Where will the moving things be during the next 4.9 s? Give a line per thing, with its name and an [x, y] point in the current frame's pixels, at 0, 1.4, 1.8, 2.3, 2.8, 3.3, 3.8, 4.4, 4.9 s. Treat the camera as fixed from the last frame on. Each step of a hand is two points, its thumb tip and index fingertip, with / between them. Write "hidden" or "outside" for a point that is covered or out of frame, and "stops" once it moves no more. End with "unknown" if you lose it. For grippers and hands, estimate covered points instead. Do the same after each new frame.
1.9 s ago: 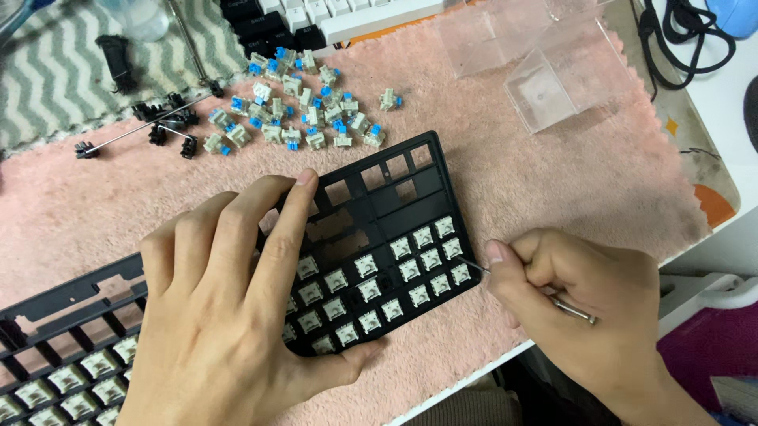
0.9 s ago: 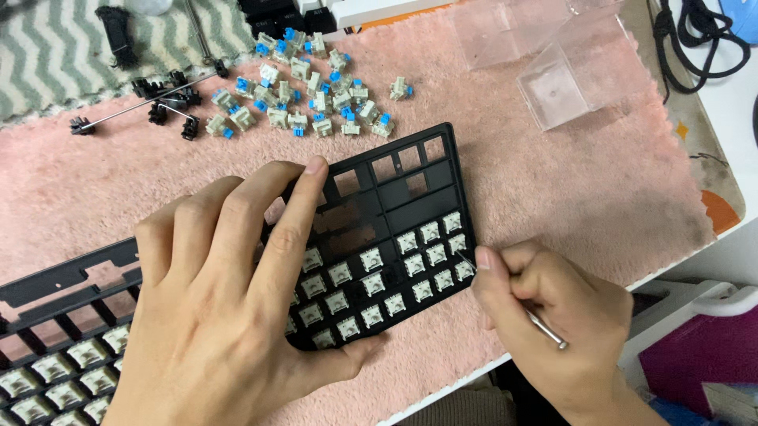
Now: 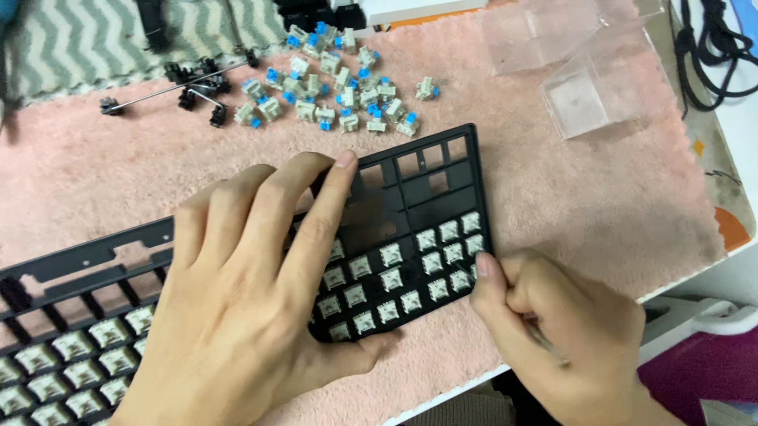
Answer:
black keyboard switch plate: [225, 290] [212, 296] [214, 294] [206, 302] [213, 294] [212, 296] [210, 301] [214, 297] [220, 296]
small metal screwdriver: [521, 317] [484, 322] [504, 320] [512, 323] [510, 322] [486, 354] [494, 335] [524, 356] [528, 327]
right hand: [482, 262]/[525, 326] [467, 272]/[494, 334] [480, 273]/[513, 346] [472, 284]/[523, 352] [472, 282]/[523, 352] [467, 307]/[494, 375] [456, 295]/[510, 358] [492, 303]/[508, 371] [495, 282]/[534, 356]

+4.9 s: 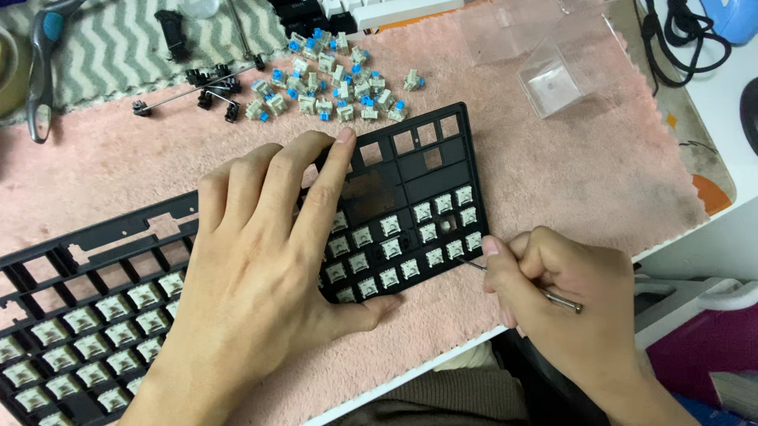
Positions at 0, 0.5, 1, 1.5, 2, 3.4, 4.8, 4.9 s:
black keyboard switch plate: [249, 263] [243, 262] [242, 274] [237, 263] [245, 258] [195, 304] [220, 295] [219, 296]
small metal screwdriver: [521, 285] [504, 301] [506, 270] [549, 274] [532, 282] [566, 188] [518, 244] [511, 243]
left hand: [403, 314]/[347, 139] [400, 315]/[349, 138] [398, 310]/[356, 144] [401, 313]/[346, 136] [402, 311]/[346, 135] [391, 254]/[341, 132] [390, 266]/[356, 164] [391, 270]/[357, 167]
right hand: [489, 248]/[528, 310] [483, 260]/[514, 318] [471, 239]/[528, 288] [520, 236]/[570, 298] [507, 243]/[540, 297] [533, 197]/[531, 172] [458, 263]/[474, 239] [454, 256]/[466, 245]

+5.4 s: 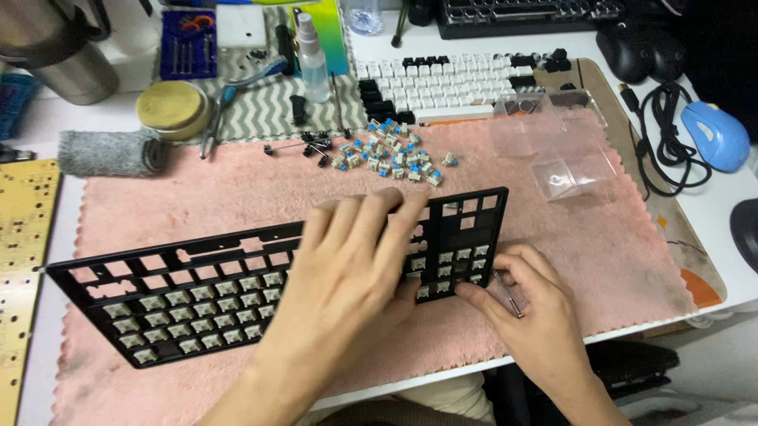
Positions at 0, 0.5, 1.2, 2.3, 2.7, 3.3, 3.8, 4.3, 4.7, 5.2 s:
black keyboard switch plate: [294, 277] [301, 275] [304, 267] [299, 271] [308, 273] [312, 274] [341, 312] [353, 354] [353, 351] [336, 326]
small metal screwdriver: [507, 292] [504, 293] [501, 288] [513, 288] [509, 289] [514, 293] [569, 291] [466, 251] [470, 214] [480, 156]
first bunch of blue key switches: hidden hidden hidden hidden hidden hidden hidden [451, 281] [453, 239] [452, 158]
left hand: [414, 288]/[422, 192] [438, 280]/[452, 184] [445, 293]/[448, 183] [451, 292]/[454, 186] [449, 286]/[455, 191] [439, 285]/[460, 199] [459, 298]/[482, 240] [507, 348]/[492, 334] [499, 333]/[488, 332] [477, 275]/[480, 286]
right hand: [460, 294]/[474, 275] [462, 293]/[476, 271] [461, 292]/[475, 268] [484, 281]/[479, 273] [482, 276]/[483, 272] [479, 276]/[483, 276] [520, 278]/[511, 271] [459, 302]/[435, 263] [463, 255]/[453, 245] [440, 177]/[437, 157]

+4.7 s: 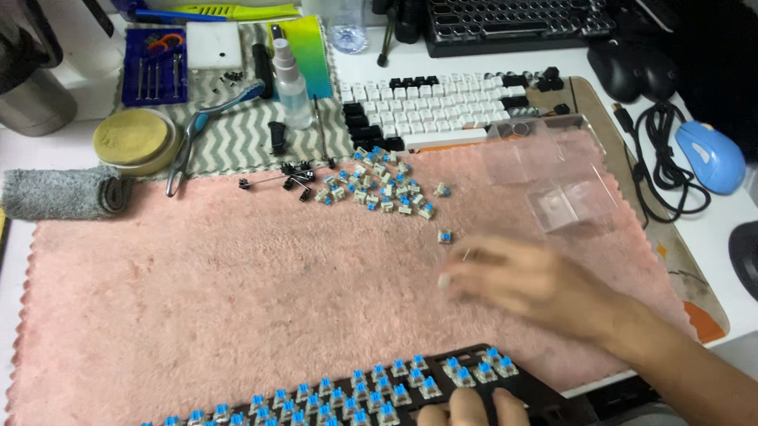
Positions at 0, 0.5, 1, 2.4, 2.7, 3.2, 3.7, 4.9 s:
black keyboard switch plate: [343, 414] [323, 399] [265, 330] [266, 310] [265, 311] [265, 311] [260, 314] [271, 313]
small metal screwdriver: [468, 254] [477, 191] [550, 167] [492, 261] [495, 261] [495, 259] [493, 261] [480, 266]
first bunch of blue key switches: [450, 282] [447, 193] hidden hidden hidden hidden hidden hidden
left hand: [504, 390]/[491, 387] [481, 338]/[483, 347] [442, 320]/[422, 249] [423, 299]/[424, 214] [424, 297]/[425, 217] [422, 304]/[421, 215] [423, 295]/[425, 220] [421, 297]/[424, 214]
right hand: [461, 300]/[450, 289] [434, 213]/[430, 191] [499, 164]/[496, 150] [458, 293]/[463, 261] [459, 294]/[465, 262] [460, 296]/[465, 264] [460, 285]/[464, 269] [442, 285]/[439, 260]

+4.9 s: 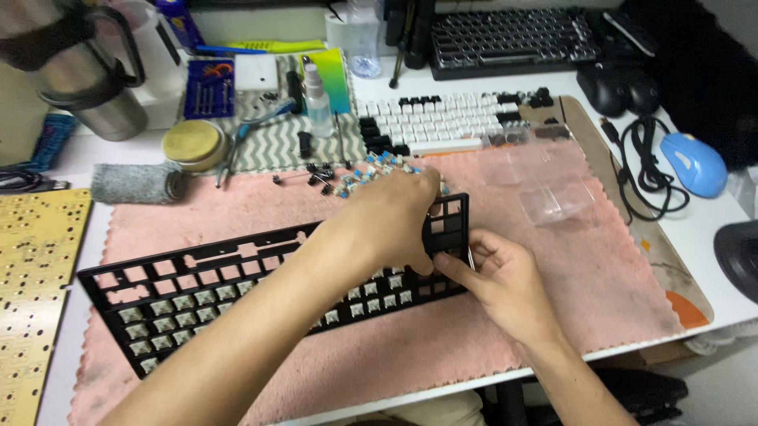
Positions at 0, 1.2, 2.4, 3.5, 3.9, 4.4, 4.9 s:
black keyboard switch plate: [296, 284] [297, 281] hidden hidden hidden [324, 282] [318, 269]
small metal screwdriver: [471, 251] [469, 242] hidden hidden hidden hidden [522, 240]
second bunch of blue key switches: hidden hidden [412, 236] [442, 244] [455, 195] hidden hidden
left hand: [422, 277]/[425, 209] [422, 278]/[418, 251] unknown
right hand: [439, 266]/[437, 247] [436, 269]/[434, 238] [408, 257]/[393, 220] [436, 261]/[433, 245] [450, 212]/[442, 193] [515, 164]/[500, 141] [518, 247]/[513, 219]

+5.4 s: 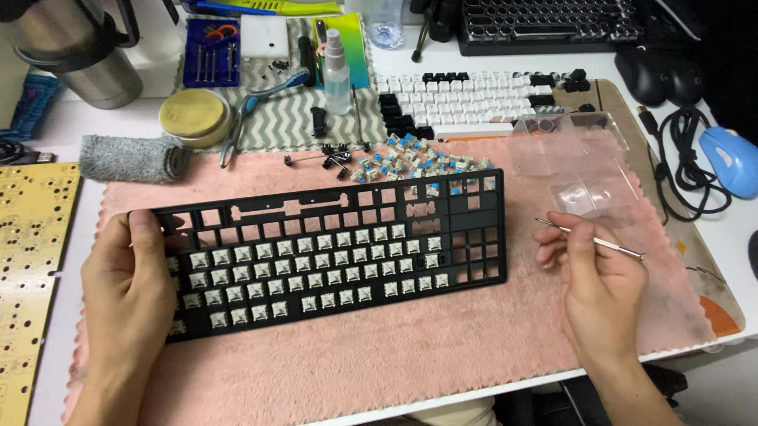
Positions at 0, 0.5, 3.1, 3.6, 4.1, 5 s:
black keyboard switch plate: [326, 258] [302, 261] hidden hidden [312, 260] [312, 241]
small metal screwdriver: [590, 239] [624, 251] [496, 291] [498, 289] [488, 305] hidden
left hand: [145, 218]/[174, 246] [134, 228]/[157, 215] unknown
right hand: [580, 233]/[553, 225] [608, 246]/[581, 243] [463, 285]/[472, 290] [467, 288]/[483, 287] [460, 295]/[460, 297] [454, 305]/[448, 305]

